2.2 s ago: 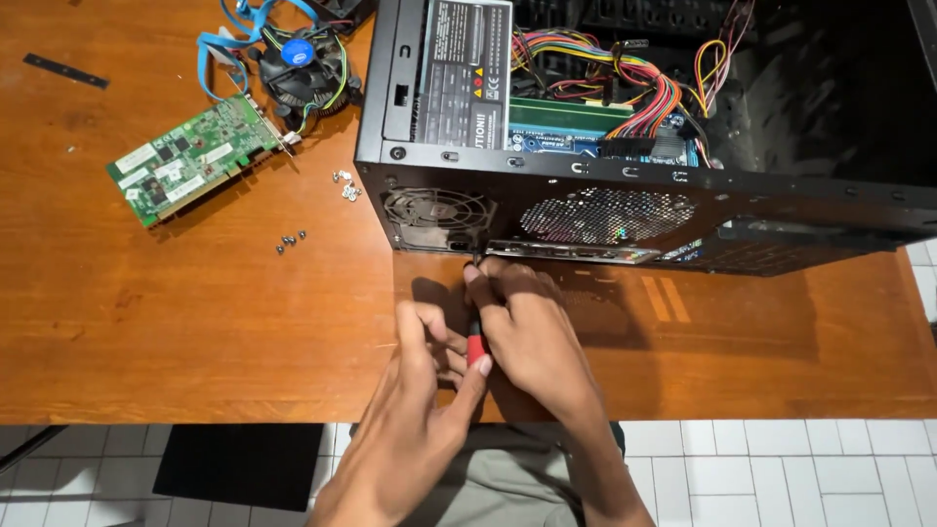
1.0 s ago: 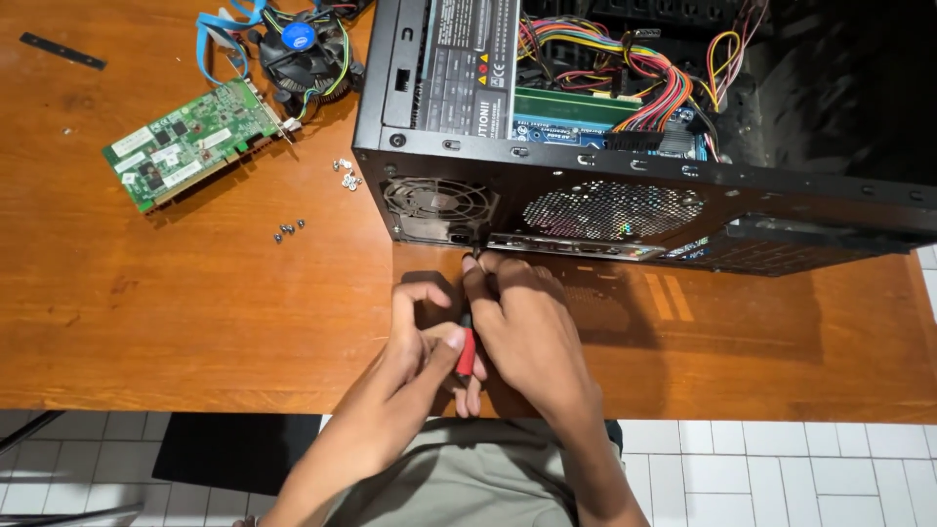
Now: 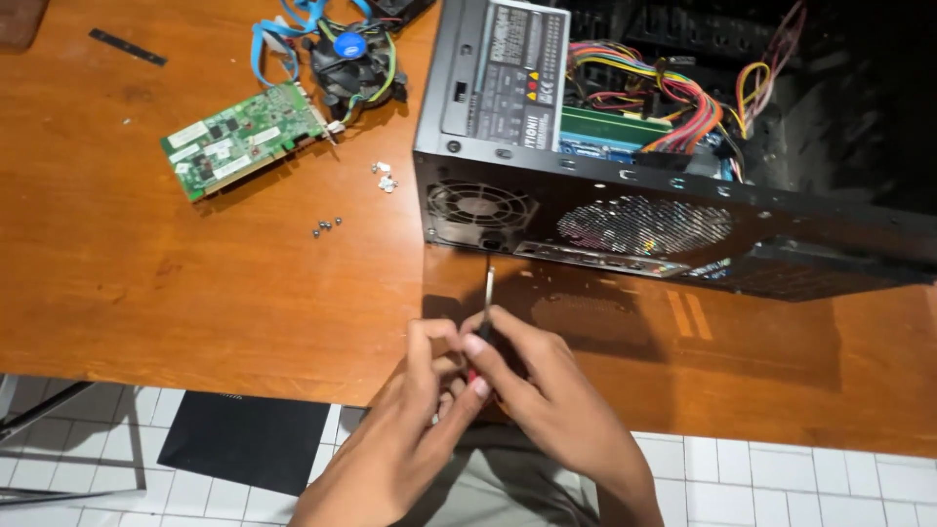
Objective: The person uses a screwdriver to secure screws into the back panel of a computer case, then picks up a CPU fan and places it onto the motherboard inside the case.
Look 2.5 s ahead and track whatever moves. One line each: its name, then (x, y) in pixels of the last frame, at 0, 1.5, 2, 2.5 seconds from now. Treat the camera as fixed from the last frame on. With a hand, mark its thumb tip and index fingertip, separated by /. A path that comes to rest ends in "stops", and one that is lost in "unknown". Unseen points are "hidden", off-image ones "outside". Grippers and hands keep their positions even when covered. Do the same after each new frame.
red and black screwdriver: (483, 337) (548, 338) (581, 339) (601, 316)
left hand: (482, 381)/(471, 353) (334, 208)/(324, 206) (377, 195)/(356, 154) (362, 165)/(331, 137)
right hand: (464, 340)/(464, 357) (526, 340)/(517, 327) (555, 335)/(547, 311) (589, 313)/(563, 318)

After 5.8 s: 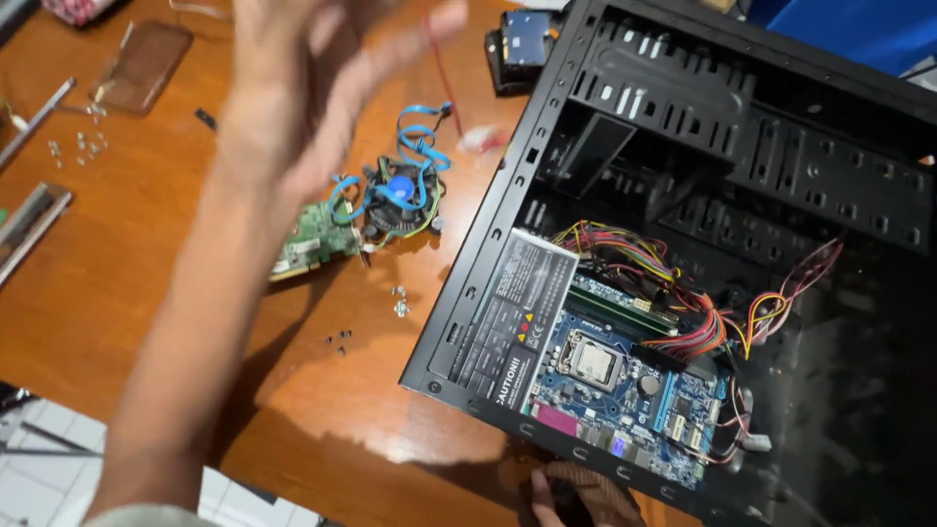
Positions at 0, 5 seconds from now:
red and black screwdriver: (565, 501) (597, 518)
left hand: outside (362, 80)/(349, 100)
right hand: (537, 475)/(546, 472) (558, 498)/(568, 489)

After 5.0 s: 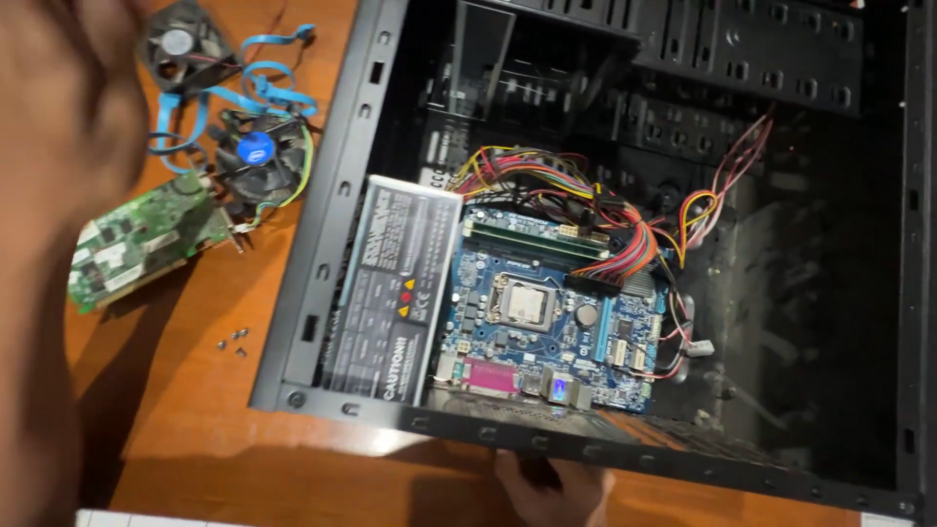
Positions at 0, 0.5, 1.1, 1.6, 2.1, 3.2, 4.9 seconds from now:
red and black screwdriver: (536, 471) hidden hidden hidden (508, 451) (508, 451) hidden
round CPU fan with blue Intel label: (262, 157) (279, 153) (245, 159) (140, 128) (106, 132) (635, 183) hidden
blue SATA cable: (173, 124) (173, 124) (195, 127) (97, 114) (33, 128) hidden hidden
bundle of multicolored power wires: (635, 231) (635, 231) (635, 231) (610, 216) (641, 178) hidden hidden
left hand: outside/(86, 28) (298, 209)/(278, 94) (289, 193)/(225, 93) (225, 159)/(86, 65) (211, 184)/(2, 45) unknown

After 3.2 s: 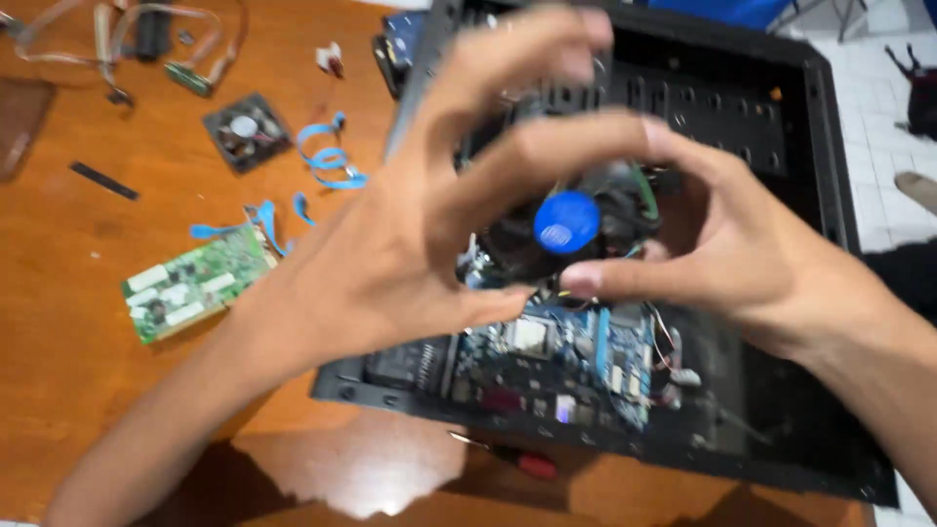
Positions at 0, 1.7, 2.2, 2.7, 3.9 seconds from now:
round CPU fan with blue Intel label: (574, 212) hidden hidden hidden (541, 331)
left hand: (550, 297)/(647, 130) (408, 310)/(400, 287) (426, 318)/(421, 298) (440, 305)/(436, 287) (436, 301)/(434, 289)

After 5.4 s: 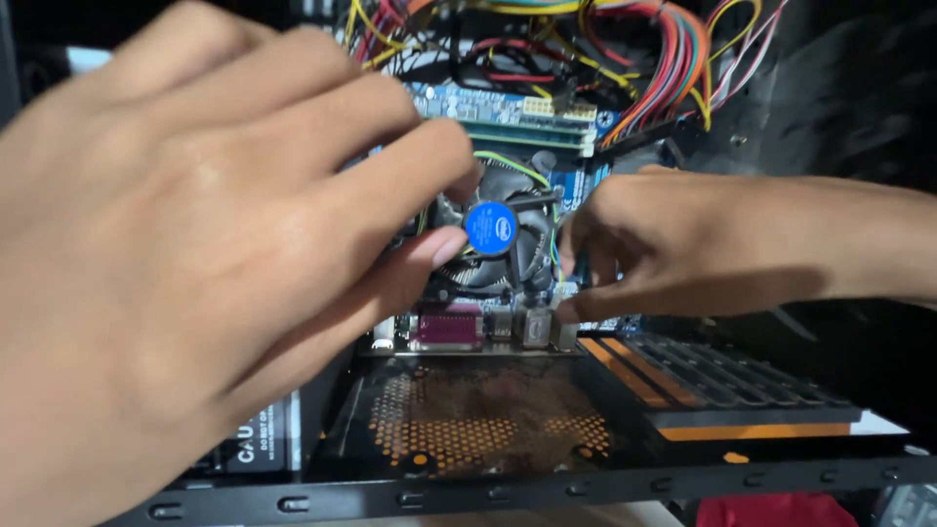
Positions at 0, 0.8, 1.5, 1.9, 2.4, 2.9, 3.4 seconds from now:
round CPU fan with blue Intel label: (492, 230) (454, 244) (477, 235) (471, 236) (504, 208) (489, 226) (497, 227)
left hand: (375, 177)/(370, 169) (364, 249)/(349, 243) (356, 294)/(363, 260) (378, 311)/(357, 300) (390, 310)/(385, 316) (406, 403)/(413, 434) (336, 401)/(369, 492)
right hand: (555, 318)/(596, 298) (477, 338)/(491, 201) (472, 348)/(464, 188) (416, 305)/(443, 109) (423, 247)/(456, 162) (391, 212)/(458, 146) (388, 232)/(464, 137)

